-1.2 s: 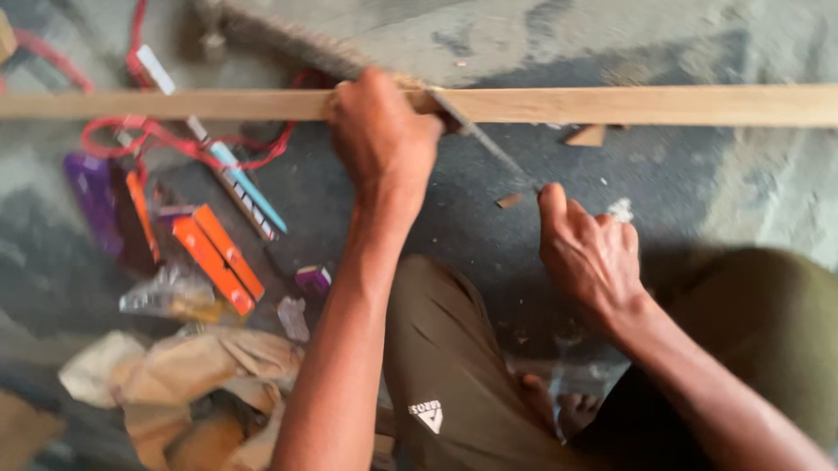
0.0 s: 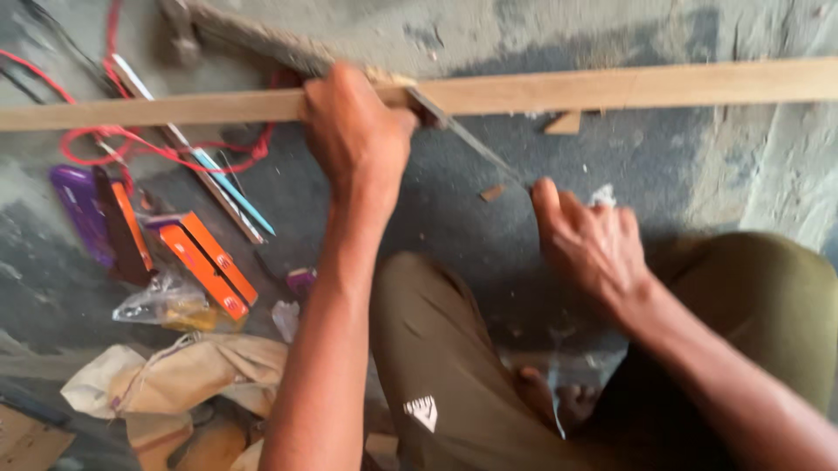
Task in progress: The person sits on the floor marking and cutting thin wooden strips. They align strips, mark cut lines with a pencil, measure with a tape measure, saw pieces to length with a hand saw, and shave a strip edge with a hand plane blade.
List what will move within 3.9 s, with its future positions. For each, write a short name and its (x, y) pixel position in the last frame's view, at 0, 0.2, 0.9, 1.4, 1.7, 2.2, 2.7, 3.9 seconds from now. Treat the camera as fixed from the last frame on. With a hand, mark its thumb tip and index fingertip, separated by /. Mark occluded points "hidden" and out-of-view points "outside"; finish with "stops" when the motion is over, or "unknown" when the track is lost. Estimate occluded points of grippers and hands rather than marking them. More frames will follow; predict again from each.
hand saw with thin steel blade: (482, 149) (418, 95) (414, 90) (471, 132) (472, 134) (459, 125) (430, 102) (431, 85)
right hand: (542, 211)/(531, 173) (517, 186)/(507, 149) (502, 165)/(496, 139) (525, 184)/(518, 163) (524, 181)/(517, 159) (519, 178)/(515, 168) (513, 175)/(508, 157) (507, 160)/(505, 133)

